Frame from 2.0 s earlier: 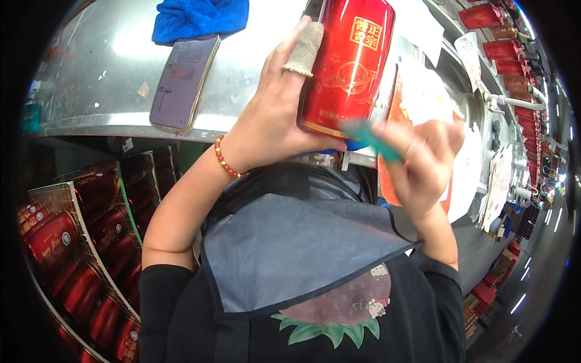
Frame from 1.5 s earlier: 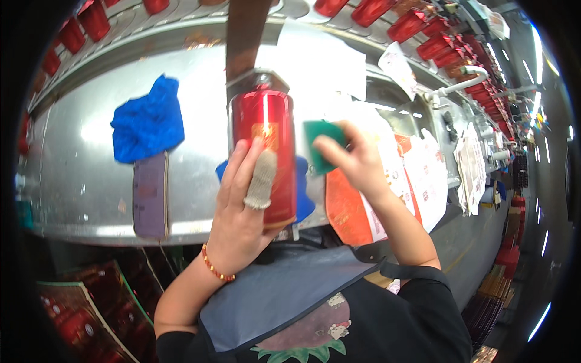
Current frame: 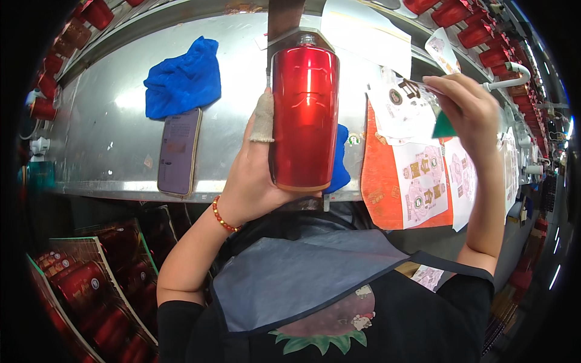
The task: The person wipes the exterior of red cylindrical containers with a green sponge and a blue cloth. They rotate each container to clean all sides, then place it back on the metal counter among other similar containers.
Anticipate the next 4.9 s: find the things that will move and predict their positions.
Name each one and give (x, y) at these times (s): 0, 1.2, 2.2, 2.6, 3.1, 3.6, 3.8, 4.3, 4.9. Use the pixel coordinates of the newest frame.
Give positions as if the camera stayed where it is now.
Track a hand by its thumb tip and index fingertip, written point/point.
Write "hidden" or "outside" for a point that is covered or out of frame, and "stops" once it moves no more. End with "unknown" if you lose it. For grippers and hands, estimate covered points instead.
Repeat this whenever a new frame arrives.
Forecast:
flat green scraper: (445, 126) (378, 103) (352, 191) (362, 154) (368, 163) (359, 195) (364, 186) (380, 136) (323, 194)
gold-lettered decal: (405, 94) (322, 110) (312, 109) (307, 107) (313, 106) (315, 102) (313, 101) (310, 101) (328, 100)
left hand: (322, 198)/(275, 92) (315, 150)/(271, 96) (318, 54)/(294, 44) (293, 48)/(286, 49) (270, 117)/(279, 98) (283, 129)/(283, 100) (281, 129)/(284, 100) (295, 142)/(281, 98) (324, 177)/(285, 103)
right hand: (434, 94)/(428, 83) (336, 64)/(333, 44) (319, 160)/(337, 93) (333, 112)/(335, 84) (343, 122)/(336, 98) (326, 161)/(335, 108) (342, 139)/(340, 105) (364, 140)/(364, 123) (352, 191)/(331, 178)

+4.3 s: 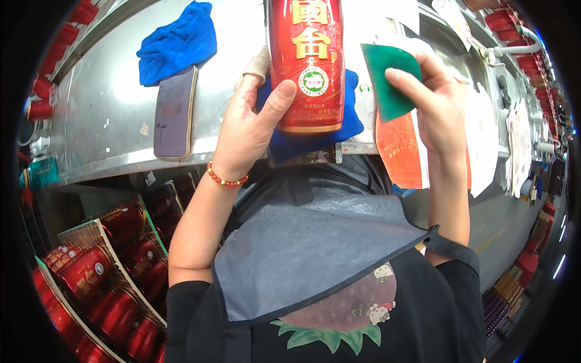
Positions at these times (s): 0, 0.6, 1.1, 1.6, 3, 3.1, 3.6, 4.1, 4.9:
red bottle with gold lettering: (307, 59) (315, 54) (318, 55) (314, 57) (303, 66) (299, 65) (303, 62) (314, 44) (314, 44)
flat green scraper: (392, 80) (333, 141) (331, 155) (373, 9) (326, 150) (355, 94) (390, 49) (379, 54) (316, 52)
gold-lettered decal: (311, 45) (331, 42) (344, 45) (338, 54) (304, 70) (299, 69) (301, 66) (302, 56) (302, 56)
left hand: (297, 85)/(279, 48) (333, 127)/(283, 50) (333, 116)/(280, 44) (326, 133)/(273, 50) (309, 144)/(264, 70) (306, 143)/(262, 70) (309, 149)/(263, 63) (286, 130)/(241, 66) (285, 101)/(237, 42)
right hand: (375, 82)/(372, 67) (365, 137)/(341, 119) (359, 147)/(330, 110) (361, 1)/outside (354, 139)/(333, 128) (355, 103)/(347, 85) (380, 40)/(383, 36) (369, 44)/(367, 45) (332, 69)/(337, 53)

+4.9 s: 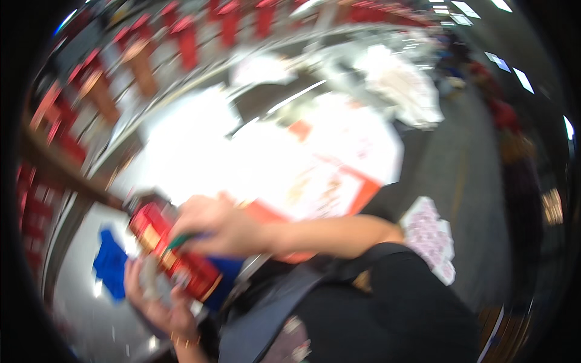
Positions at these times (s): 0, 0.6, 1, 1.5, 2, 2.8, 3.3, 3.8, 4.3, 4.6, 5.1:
flat green scraper: (182, 240) (207, 250) (207, 234) (204, 238) (202, 237) (171, 205) (217, 300) (241, 224) (283, 186) (277, 173) (281, 180)
crumpled blue cloth: (111, 264) (111, 264) (111, 264) (111, 264) (111, 264) (111, 264) (119, 246) (107, 231) (212, 256) (177, 210) (170, 205)
gold-lettered decal: (167, 254) (172, 244) (181, 245) (180, 248) (184, 242) (185, 241) (171, 240) stops
left hand: (191, 278)/(145, 254) (225, 284)/(154, 247) (241, 281)/(156, 245) (240, 280)/(157, 242) (238, 274)/(157, 240) (238, 273)/(158, 242) (136, 244)/(108, 235) (99, 226)/(95, 217) (234, 269)/(228, 247) (205, 225)/(195, 201) (213, 224)/(208, 216)
right hand: (198, 241)/(192, 230) (219, 251)/(207, 241) (225, 231)/(202, 226) (222, 222)/(201, 215) (222, 234)/(190, 231) (181, 208)/(163, 200) (228, 287)/(208, 291) (250, 240)/(227, 228) (283, 194)/(278, 178) (278, 181)/(272, 163) (282, 187)/(276, 169)

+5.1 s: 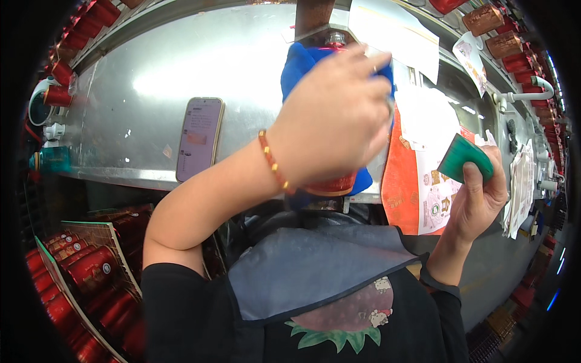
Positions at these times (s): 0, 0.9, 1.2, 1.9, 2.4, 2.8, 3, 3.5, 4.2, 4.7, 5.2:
flat green scraper: (465, 160) (353, 172) (389, 154) (373, 162) (365, 206) (367, 162) (374, 160) (353, 166) (347, 146) (398, 55) (380, 54)
crumpled blue cloth: (327, 73) (145, 97) stops
gold-lettered decal: (345, 106) (345, 106) (349, 116) (356, 121) (346, 112) (344, 112) (341, 113) (343, 115) stops
left hand: (380, 131)/(377, 118) (242, 120)/(215, 57) (348, 179)/(313, 98) (341, 178)/(310, 98) (332, 185)/(299, 97) (332, 181)/(298, 86) (339, 186)/(304, 93) (340, 184)/(298, 91) (345, 187)/(300, 88) (347, 194)/(298, 90) (321, 30)/(341, 52)
right hand: (460, 165)/(470, 150) (367, 192)/(349, 173) (381, 159)/(378, 137) (381, 174)/(366, 161) (367, 203)/(364, 192) (376, 154)/(379, 140) (375, 158)/(373, 142) (382, 161)/(375, 136) (374, 150)/(361, 120) (389, 59)/(391, 45) (377, 63)/(375, 46)

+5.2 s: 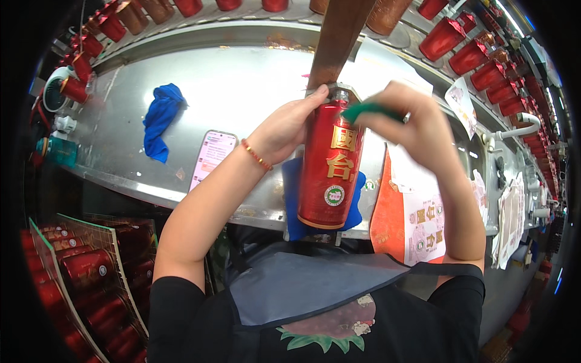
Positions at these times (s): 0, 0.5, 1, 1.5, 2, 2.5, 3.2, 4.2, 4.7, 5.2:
red bottle with gold lettering: (331, 163) (323, 196) hidden hidden hidden hidden hidden hidden hidden hidden
plain red bottle: hidden hidden hidden outside (349, 6) (482, 94) (323, 179) (303, 158) (310, 158) (316, 158)
flat green scraper: (370, 112) (410, 84) (447, 99) (432, 86) outside (512, 108) (378, 186) (451, 200) (437, 166) (438, 180)
gold-lettered decal: (340, 165) (334, 188) hidden hidden hidden hidden hidden hidden hidden hidden
left hand: (323, 87)/(339, 106) (329, 99)/(338, 114) unknown
right hand: (367, 120)/(366, 105) (403, 89)/(403, 74) (449, 96)/(451, 86) (438, 65)/(426, 57) outside (496, 43)/(490, 37) (347, 155)/(341, 131) (444, 176)/(445, 173) (427, 149)/(430, 151) (443, 158)/(445, 158)

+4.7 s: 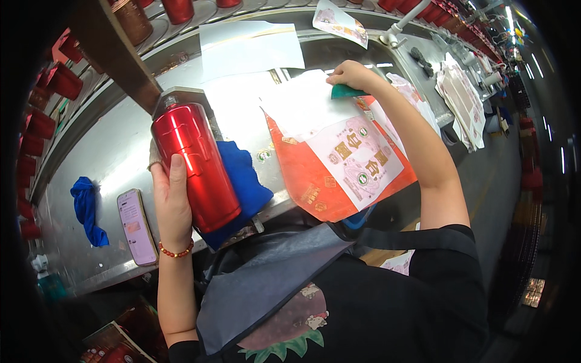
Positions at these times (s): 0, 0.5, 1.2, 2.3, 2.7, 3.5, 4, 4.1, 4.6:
plain red bottle: (196, 165) (199, 162) (190, 171) (189, 172) (201, 162) (191, 168) (184, 174) (178, 178) (158, 190)
flat green scraper: (346, 92) (353, 103) (371, 89) (433, 212) (363, 95) (352, 91) (380, 135) (391, 148) (271, 127)
white paper sheet: (304, 103) (304, 102) (317, 94) hidden hidden hidden hidden hidden hidden
gold-lettered decal: hidden hidden hidden (315, 110) (315, 110) (318, 99) (247, 158) (239, 189) (171, 203)
left hand: (172, 155)/(174, 137) (177, 151)/(178, 134) (201, 139)/(181, 126) (202, 140)/(180, 121) (183, 149)/(172, 126) (198, 144)/(177, 127) (205, 145)/(173, 133) (189, 150)/(176, 132) (232, 186)/(177, 148)
right hand: (325, 82)/(332, 82) (345, 80)/(348, 79) (355, 68)/(355, 65) (411, 207)/(411, 203) (334, 85)/(341, 74) (337, 65)/(340, 63) (347, 89)/(338, 91) (351, 93)/(342, 96) (222, 101)/(221, 103)

